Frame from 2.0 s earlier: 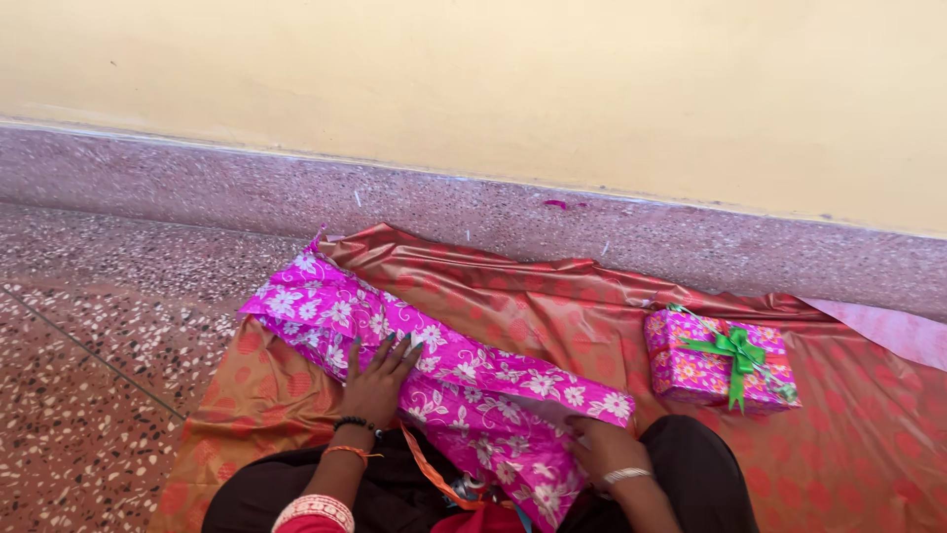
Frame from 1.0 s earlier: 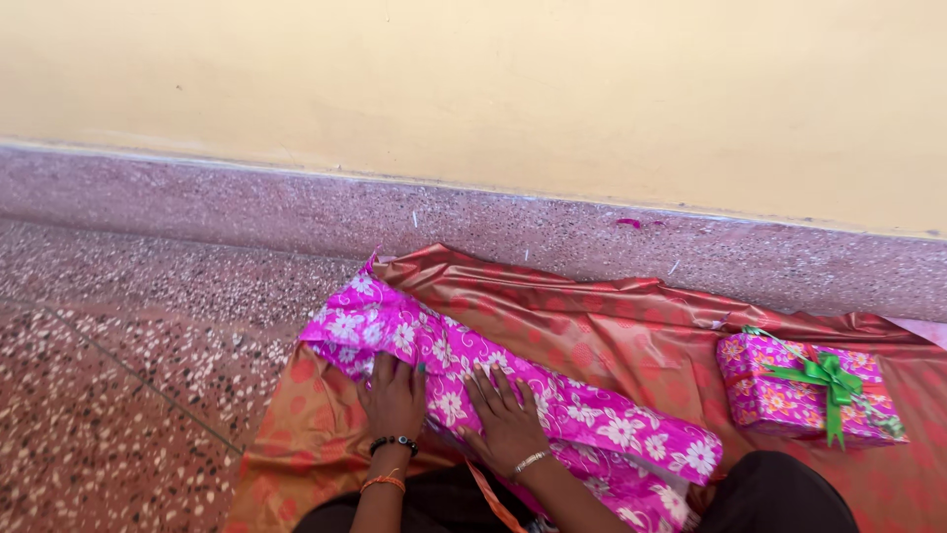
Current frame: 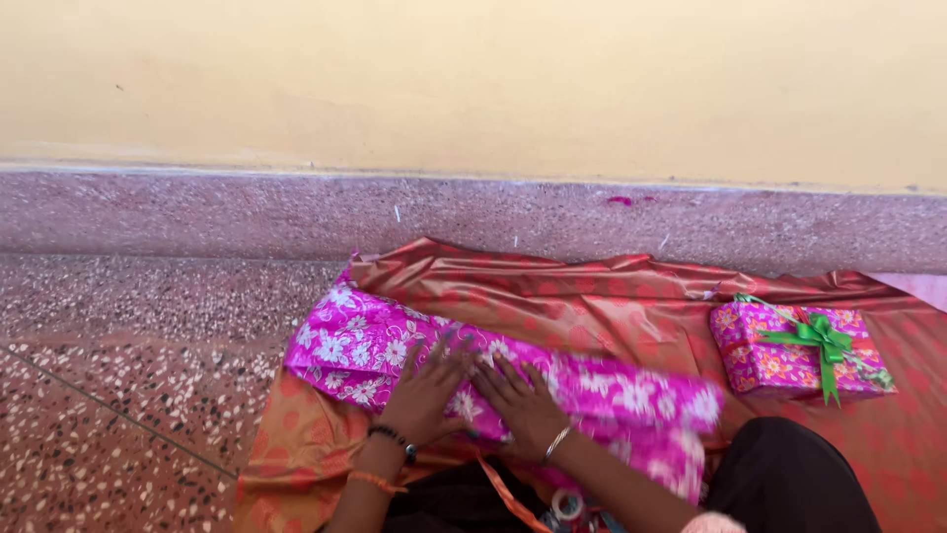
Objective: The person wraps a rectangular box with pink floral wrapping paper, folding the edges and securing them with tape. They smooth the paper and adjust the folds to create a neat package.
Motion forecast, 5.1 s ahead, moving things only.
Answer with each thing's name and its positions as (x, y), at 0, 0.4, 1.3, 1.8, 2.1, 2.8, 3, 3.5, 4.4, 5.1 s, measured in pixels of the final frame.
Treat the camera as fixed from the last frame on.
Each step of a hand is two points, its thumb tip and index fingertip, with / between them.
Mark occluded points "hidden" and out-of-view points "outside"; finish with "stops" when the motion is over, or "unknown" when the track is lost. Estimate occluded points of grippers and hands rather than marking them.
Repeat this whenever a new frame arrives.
box wrapped in pink floral paper: (476, 382) (504, 374) (509, 369) (505, 374) (516, 376) stops
left hand: (465, 425)/(468, 355) (515, 420)/(504, 364) (498, 388)/(498, 356) (498, 386)/(498, 364) (501, 381)/(504, 361) (491, 379)/(496, 364) (453, 395)/(464, 379) (419, 409)/(409, 392) (507, 378)/(489, 339) (508, 377)/(491, 337)
right hand: (495, 454)/(475, 373) (557, 399)/(517, 364) (700, 341)/(695, 343) (693, 332)/(695, 314) (552, 379)/(543, 350) (551, 376)/(547, 366) (554, 376)/(550, 367) (553, 372)/(552, 365) (537, 371)/(531, 332) (659, 398)/(653, 366)

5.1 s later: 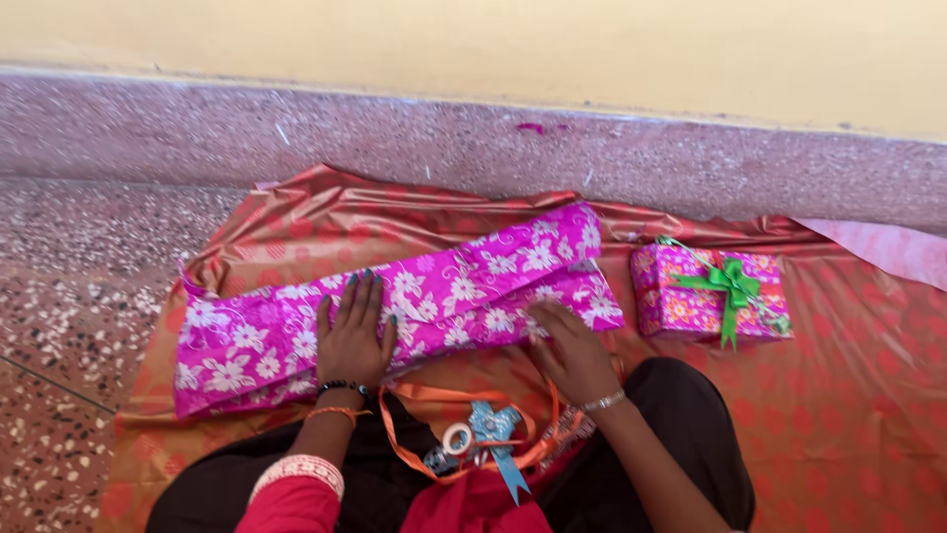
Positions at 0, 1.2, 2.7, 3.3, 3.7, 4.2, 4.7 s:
right hand: (536, 342)/(535, 311) (446, 338)/(448, 294) (472, 281)/(473, 276) (405, 322)/(406, 310) (399, 314)/(400, 306) (393, 279)/(399, 271) (397, 322)/(403, 289)

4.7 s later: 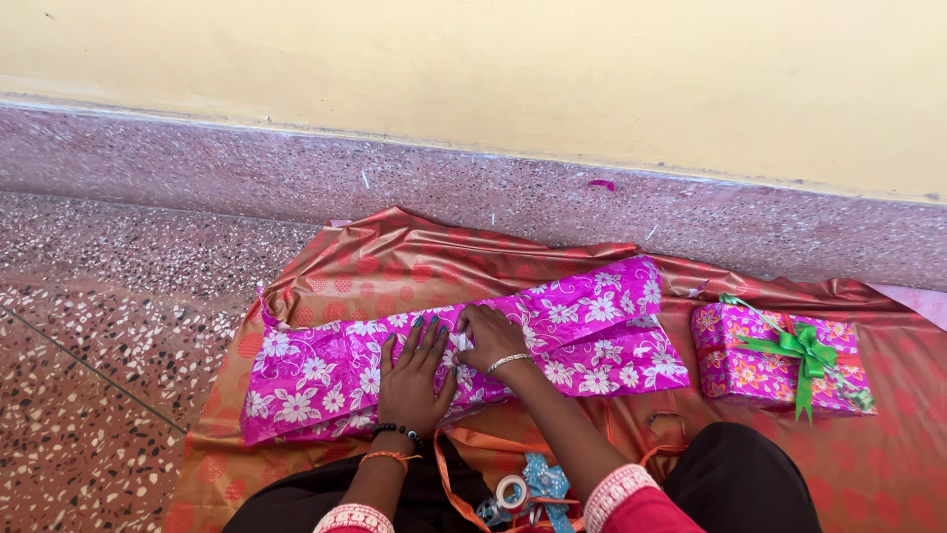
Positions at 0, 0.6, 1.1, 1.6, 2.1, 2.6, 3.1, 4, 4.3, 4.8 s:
left hand: (453, 371)/(443, 329) (435, 381)/(435, 342) (440, 407)/(426, 361) (409, 411)/(390, 372) (389, 410)/(375, 382) (400, 419)/(389, 387) (423, 437)/(420, 387) (411, 432)/(410, 390) stops
right hand: (457, 363)/(465, 331) (505, 362)/(496, 331) (496, 404)/(498, 351) (479, 410)/(481, 362) (421, 394)/(425, 346) (423, 390)/(426, 344) (494, 400)/(496, 350) (500, 424)/(493, 354) stops

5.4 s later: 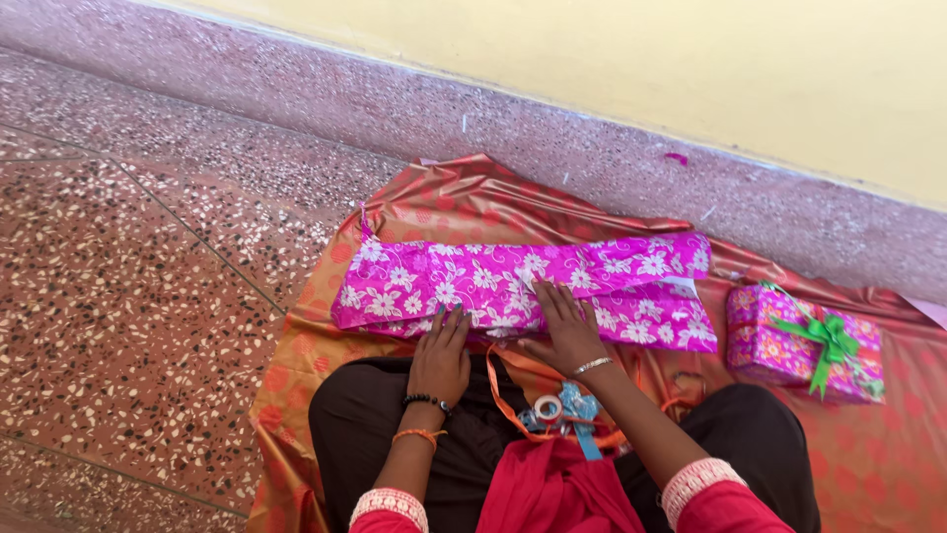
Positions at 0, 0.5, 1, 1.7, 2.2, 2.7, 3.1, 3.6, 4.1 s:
left hand: (462, 349)/(465, 313) (439, 317)/(415, 302) (465, 324)/(466, 329) (464, 299)/(455, 309) (471, 305)/(438, 302) (491, 309)/(494, 286) (504, 311)/(509, 298) (505, 305)/(509, 300) (511, 299)/(510, 282)
right hand: (521, 346)/(538, 282) (503, 322)/(497, 240) (503, 323)/(500, 244) (517, 284)/(524, 248) (523, 304)/(522, 266) (518, 312)/(518, 274) (526, 318)/(523, 310) stops

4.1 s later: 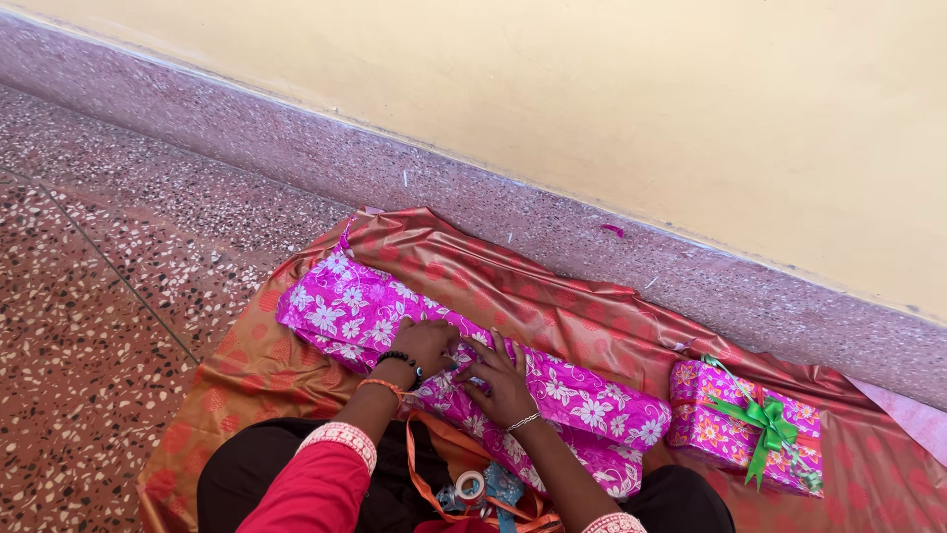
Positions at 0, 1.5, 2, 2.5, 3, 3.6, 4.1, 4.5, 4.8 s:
left hand: (450, 367)/(451, 348) (446, 360)/(446, 326) (447, 362)/(443, 345) (434, 383)/(449, 340) (430, 380)/(443, 355) (428, 377)/(443, 344) (426, 374)/(444, 348) (421, 378)/(445, 352) (414, 388)/(445, 375)
right hand: (463, 390)/(461, 383) (466, 389)/(461, 353) (448, 371)/(453, 345) (453, 365)/(455, 363) (459, 370)/(455, 366) (462, 376)/(464, 367) stops

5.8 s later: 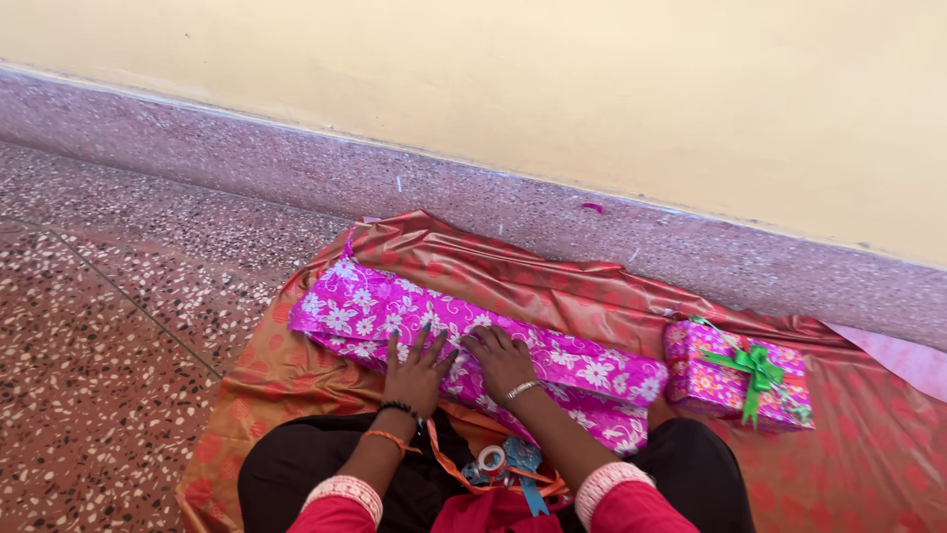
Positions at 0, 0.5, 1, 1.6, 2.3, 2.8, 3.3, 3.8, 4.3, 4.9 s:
box wrapped in pink floral paper: (465, 355) (467, 358) (459, 357) (448, 351) (452, 276) (503, 317) (504, 331) (503, 338) (507, 341) (507, 347)
left hand: (431, 378)/(455, 351) (400, 388)/(383, 357) (386, 383)/(374, 370) (378, 374)/(370, 375) (415, 285)/(392, 258) (466, 304)/(454, 273) (470, 325)/(459, 295) (466, 326)/(445, 309) (483, 330)/(455, 309) (477, 333)/(464, 304)
right hand: (494, 369)/(466, 337) (517, 365)/(510, 329) (510, 364)/(507, 331) (446, 318)/(450, 298) (497, 270)/(509, 244) (544, 322)/(548, 288) (543, 318)/(553, 284) (536, 310)/(552, 293) (549, 306)/(557, 284) (547, 319)/(556, 302)

